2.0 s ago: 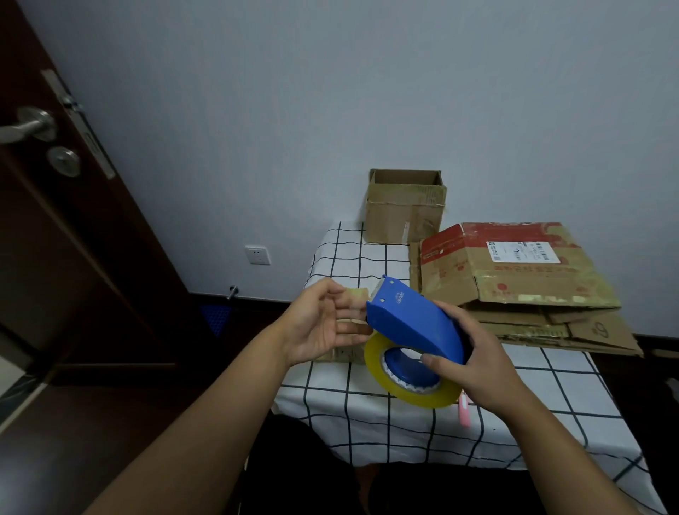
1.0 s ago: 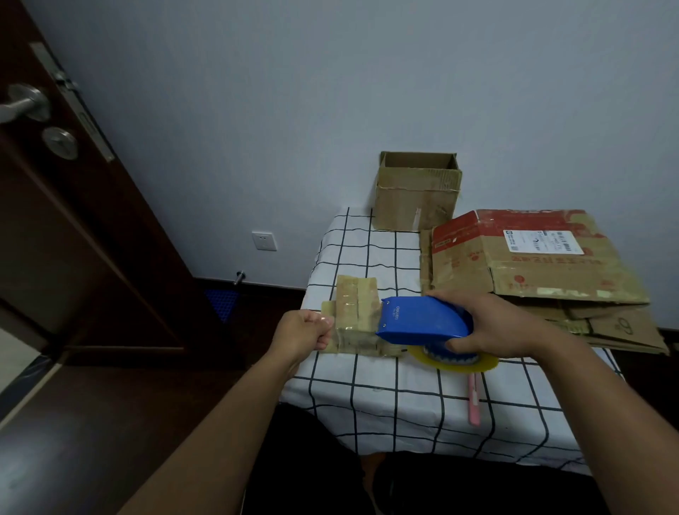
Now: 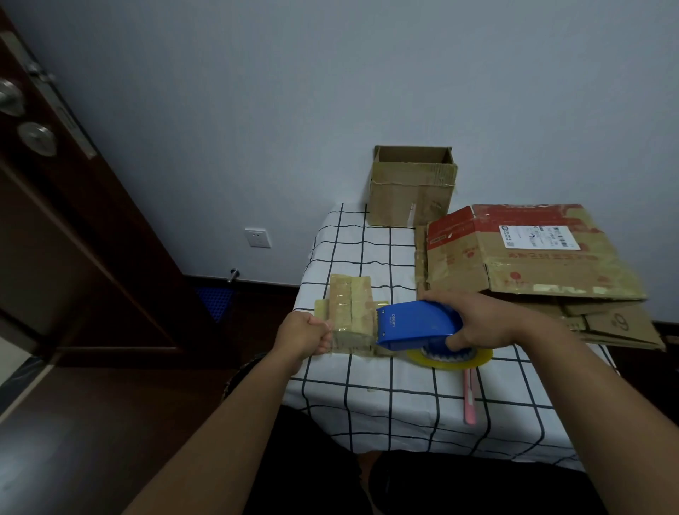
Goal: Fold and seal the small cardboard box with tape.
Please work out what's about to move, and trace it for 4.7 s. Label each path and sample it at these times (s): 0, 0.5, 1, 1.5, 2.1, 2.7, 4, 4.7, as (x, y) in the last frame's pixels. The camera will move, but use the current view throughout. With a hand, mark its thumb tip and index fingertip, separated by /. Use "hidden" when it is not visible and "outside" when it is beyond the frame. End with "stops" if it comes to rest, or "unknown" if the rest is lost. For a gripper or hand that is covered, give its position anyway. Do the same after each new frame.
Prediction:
blue tape dispenser with yellow tape roll: (426, 330) (419, 339) (418, 339) (422, 338) (410, 341) (422, 340) (413, 317) (411, 316)
small cardboard box: (351, 314) (351, 314) (351, 314) (351, 303) (348, 300) (348, 302) (351, 303) (349, 308)
left hand: (328, 324)/(328, 331) (331, 321)/(321, 330) (323, 322)/(327, 336) (366, 349)/(363, 303) (351, 347)/(362, 306) (347, 343)/(361, 306) (363, 336)/(361, 316) (350, 326)/(353, 312)
right hand: (441, 343)/(416, 298) (432, 351)/(409, 311) (432, 351)/(410, 309) (434, 354)/(415, 308) (422, 358)/(405, 313) (430, 356)/(406, 308) (408, 324)/(426, 286) (406, 321)/(424, 284)

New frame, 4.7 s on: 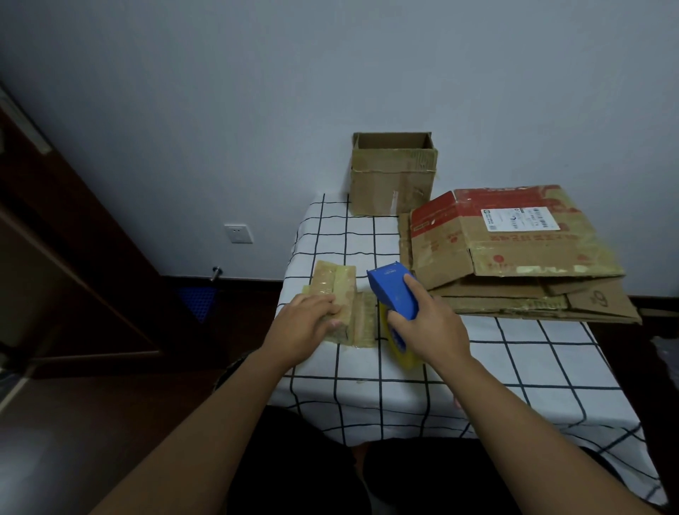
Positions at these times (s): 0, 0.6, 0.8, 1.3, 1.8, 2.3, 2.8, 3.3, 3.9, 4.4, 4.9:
small cardboard box: (334, 301) (335, 298) (335, 299) (332, 299) (332, 301) (334, 301) (333, 301) (333, 299) (334, 297) (335, 295) (320, 308)
left hand: (336, 318)/(339, 304) (348, 328)/(336, 315) (342, 329)/(334, 313) (333, 322)/(337, 303) (316, 320)/(324, 307) (306, 320)/(325, 304) (295, 329)/(322, 303) (301, 322)/(312, 308) (345, 323)/(316, 300) (359, 312)/(319, 304) (301, 322)/(298, 272)

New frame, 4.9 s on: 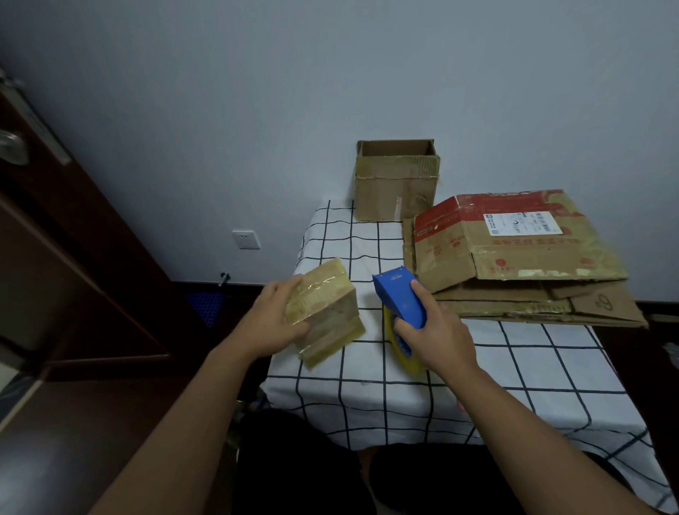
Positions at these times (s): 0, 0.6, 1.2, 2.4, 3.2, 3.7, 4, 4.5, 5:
blue tape dispenser with yellow tape roll: (403, 309) (404, 309) (406, 311) (395, 333) (415, 332) (411, 312) (411, 309) (407, 320) (403, 338)
small cardboard box: (324, 311) (341, 325) (335, 312) (330, 315) (330, 315) (330, 315) (330, 315) (334, 309) (332, 304)
left hand: (306, 325)/(303, 276) (362, 351)/(325, 297) (323, 346)/(349, 306) (336, 321)/(339, 322) (303, 316)/(301, 328) (315, 324)/(314, 336) (317, 329)/(316, 335) (320, 321)/(315, 298) (311, 348)/(342, 315)
right hand: (398, 317)/(416, 280) (398, 318)/(416, 279) (401, 320)/(419, 279) (417, 356)/(386, 296) (431, 346)/(394, 301) (424, 320)/(384, 287) (422, 313)/(382, 285) (421, 333)/(387, 296) (415, 354)/(388, 307)

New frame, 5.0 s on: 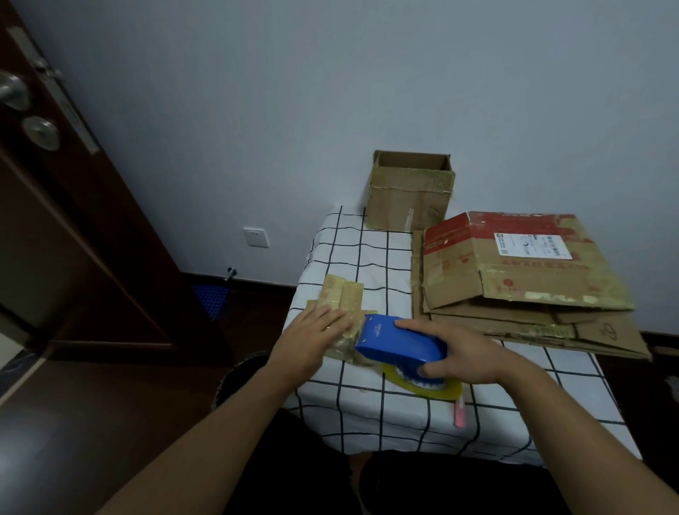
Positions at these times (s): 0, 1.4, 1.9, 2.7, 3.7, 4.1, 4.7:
blue tape dispenser with yellow tape roll: (407, 350) (418, 356) (413, 310) (404, 317) stops
left hand: (315, 351)/(348, 321) (336, 346)/(349, 322) (353, 345)/(353, 321) (353, 346)/(351, 333) (350, 339)/(345, 332) (350, 341)/(344, 335) (356, 344)/(344, 330)
right hand: (418, 367)/(395, 318) (391, 346)/(376, 326) (406, 309)/(419, 270) (401, 329)/(418, 291) stops

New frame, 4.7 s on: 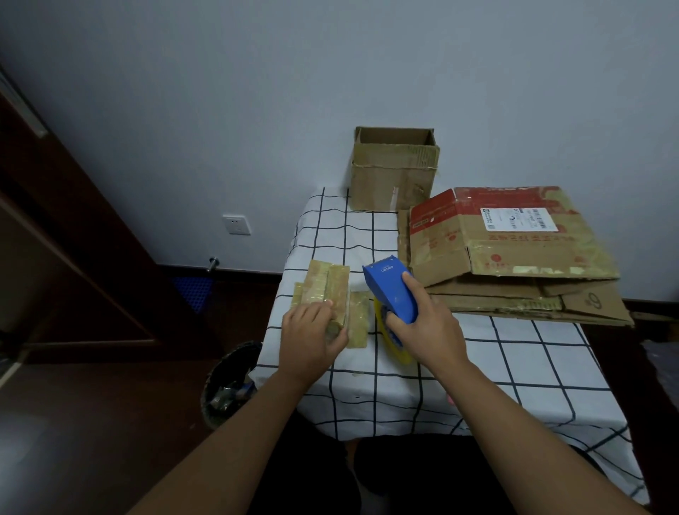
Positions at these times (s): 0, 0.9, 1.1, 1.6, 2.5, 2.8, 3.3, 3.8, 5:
blue tape dispenser with yellow tape roll: (394, 299) (396, 299) (398, 300) (398, 300) (345, 261) (345, 262) (393, 265) (418, 319) (415, 347)
small cardboard box: (326, 298) (327, 301) (327, 301) (328, 301) (320, 312) (318, 312) (326, 302) (328, 302) (312, 263)
left hand: (344, 329)/(332, 315) (325, 327)/(334, 308) (315, 323)/(332, 307) (313, 320)/(322, 298) (302, 342)/(298, 304) (310, 333)/(298, 304) (310, 319)/(307, 321) (307, 315)/(305, 320) (265, 272)/(281, 273)
right hand: (389, 312)/(407, 271) (391, 311)/(408, 271) (390, 312)/(408, 271) (391, 312)/(409, 272) (331, 270)/(346, 223) (330, 271)/(345, 224) (400, 264)/(405, 228) (386, 341)/(388, 307) (353, 297)/(362, 276)

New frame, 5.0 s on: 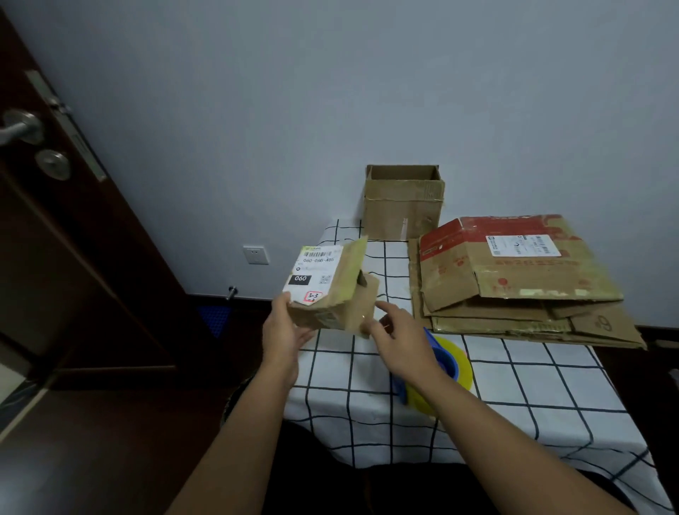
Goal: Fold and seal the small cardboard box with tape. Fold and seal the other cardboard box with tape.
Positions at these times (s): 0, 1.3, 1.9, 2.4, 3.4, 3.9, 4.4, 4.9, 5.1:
small cardboard box: (330, 287) (335, 335) (329, 328) (330, 297) (337, 218) (340, 215) stops
left hand: (289, 294)/(302, 295) (317, 328)/(319, 332) (318, 322)/(277, 324) (323, 308)/(296, 288) (341, 244)/(333, 218) (329, 255)/(335, 232) (352, 257)/(346, 229) (442, 282)/(439, 242) (470, 308)/(459, 262)
right hand: (368, 317)/(375, 298) (345, 331)/(361, 322) (352, 302)/(359, 310) (359, 274)/(367, 269) (344, 232)/(353, 224) (347, 252)/(347, 226) (355, 252)/(357, 223) (456, 271)/(458, 230) (505, 289)/(509, 250)

